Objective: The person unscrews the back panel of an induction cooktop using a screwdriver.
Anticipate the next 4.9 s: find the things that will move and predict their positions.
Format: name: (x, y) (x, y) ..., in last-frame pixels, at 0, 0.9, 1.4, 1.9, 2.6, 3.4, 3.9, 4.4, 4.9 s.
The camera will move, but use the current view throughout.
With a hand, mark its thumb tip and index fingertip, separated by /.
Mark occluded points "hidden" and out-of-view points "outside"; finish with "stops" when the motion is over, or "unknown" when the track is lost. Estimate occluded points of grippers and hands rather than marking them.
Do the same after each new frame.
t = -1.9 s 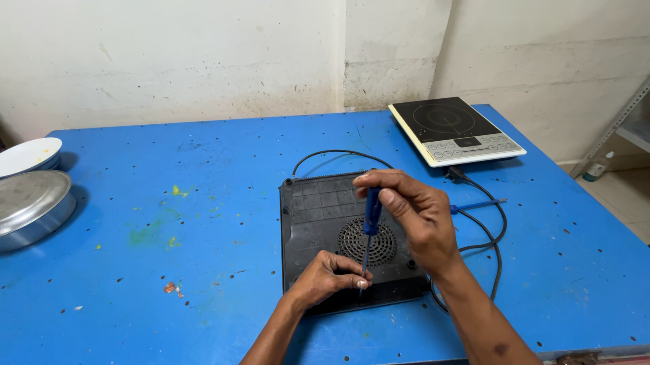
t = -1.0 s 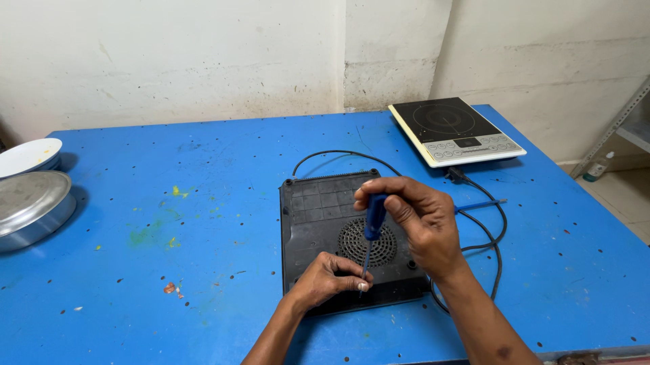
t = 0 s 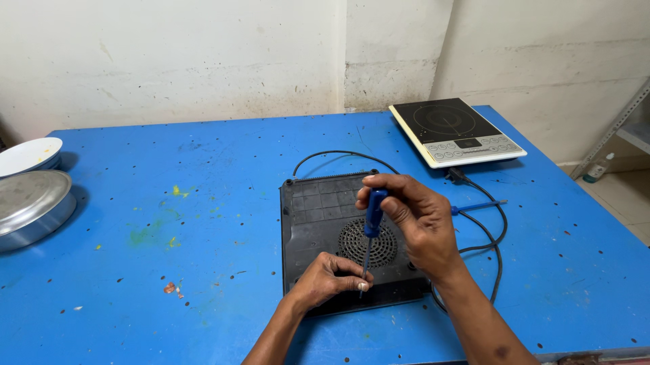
left hand: (366, 285)/(369, 278) (367, 289)/(366, 283) (363, 286)/(366, 278) (367, 289)/(362, 280) (367, 286)/(366, 280) (369, 290)/(368, 282) (369, 294)/(369, 282) (370, 289)/(365, 284) (350, 286)/(363, 272)
right hand: (377, 205)/(366, 182) (363, 260)/(363, 252) (370, 257)/(357, 246) (362, 266)/(359, 258) (363, 269)/(357, 253) (366, 268)/(357, 255) (365, 271)/(357, 260) (360, 274)/(357, 264) (372, 266)/(361, 255)

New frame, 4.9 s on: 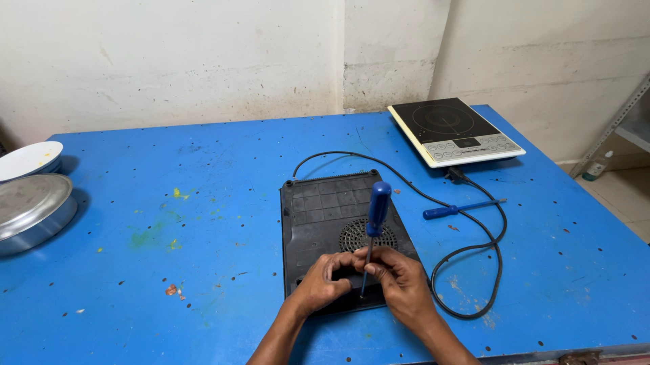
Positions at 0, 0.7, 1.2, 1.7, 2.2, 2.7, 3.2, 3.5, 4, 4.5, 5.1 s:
large blue-handled screwdriver: (373, 237) (378, 236) (373, 238) (378, 236) (418, 214) (447, 205) (432, 214) (432, 215) (431, 210) stops
left hand: (348, 286)/(361, 272) (341, 284)/(364, 269) (372, 292)/(360, 284) (342, 289)/(363, 276) (353, 285)/(370, 273) (380, 256)/(384, 246) (417, 257)/(422, 250) stops
right hand: (370, 265)/(359, 255) (371, 266)/(363, 255) (369, 264)/(362, 252) (371, 263)/(365, 253) (402, 244)/(398, 232) (429, 231)/(428, 219) (419, 238)/(423, 233) (414, 236)/(428, 239) (422, 235)/(418, 231) (426, 236)/(416, 226) (439, 176)/(444, 149)

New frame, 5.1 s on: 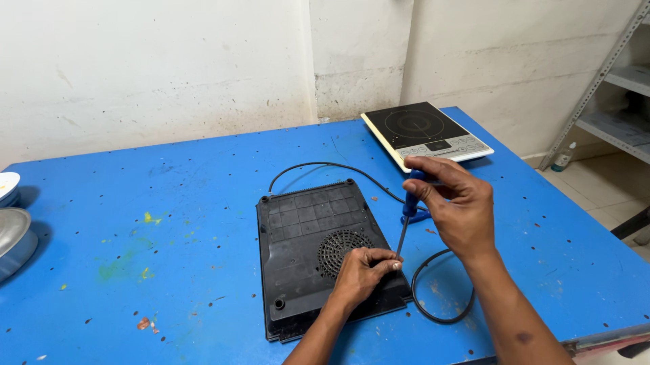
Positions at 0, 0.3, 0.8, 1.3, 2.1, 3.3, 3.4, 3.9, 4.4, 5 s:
left hand: (399, 263)/(398, 259) (399, 264)/(398, 260) (382, 252)/(392, 244) (392, 262)/(402, 254) (394, 260)/(401, 260) (397, 267)/(400, 262) stops
right hand: (406, 184)/(409, 157) (414, 178)/(400, 166) (403, 182)/(436, 172) (399, 171)/(414, 186) (421, 159)/(408, 189) (411, 171)/(399, 184) (406, 160)/(393, 174) (402, 156)/(403, 189) (422, 148)/(402, 178) (397, 186)/(411, 172)

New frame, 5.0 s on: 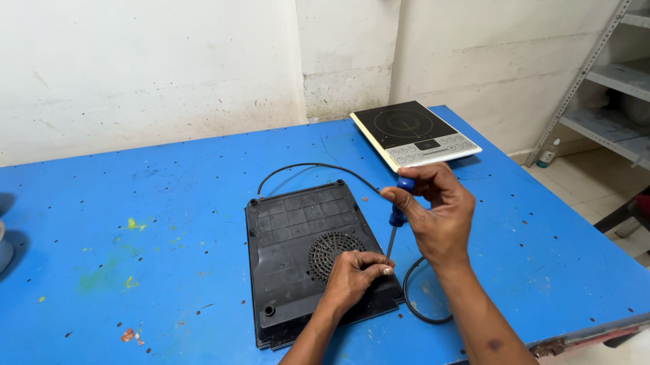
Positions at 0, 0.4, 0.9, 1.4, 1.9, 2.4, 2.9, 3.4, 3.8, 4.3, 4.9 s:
right hand: (387, 188)/(400, 173) (400, 185)/(393, 174) (397, 185)/(388, 173) (404, 182)/(394, 169) (404, 186)/(400, 165) (399, 186)/(398, 159) (386, 242)/(391, 227) (388, 244)/(388, 238) (390, 240)/(383, 230) (387, 245)/(386, 237) (385, 248)/(384, 240)

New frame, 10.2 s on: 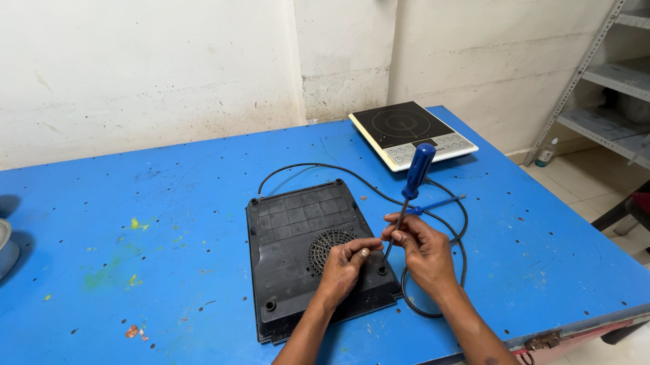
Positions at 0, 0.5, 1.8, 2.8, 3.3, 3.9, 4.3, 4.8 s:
large blue-handled screwdriver: (408, 200) (419, 183) (258, 247) (254, 247) (251, 253) (258, 246) (251, 249) (258, 248)
left hand: (368, 250)/(380, 241) (373, 255)/(375, 245) (260, 298)/(262, 285) (274, 293)/(279, 286) (271, 295)/(278, 286) (273, 292)/(278, 281) (270, 285)/(278, 280) (272, 286)/(280, 278)
right hand: (395, 232)/(387, 219) (389, 219)/(386, 206) (254, 282)/(258, 273) (212, 188)/(223, 225) (215, 185)/(234, 226) (221, 183)/(244, 219) (210, 190)/(214, 219) (230, 188)/(238, 222)

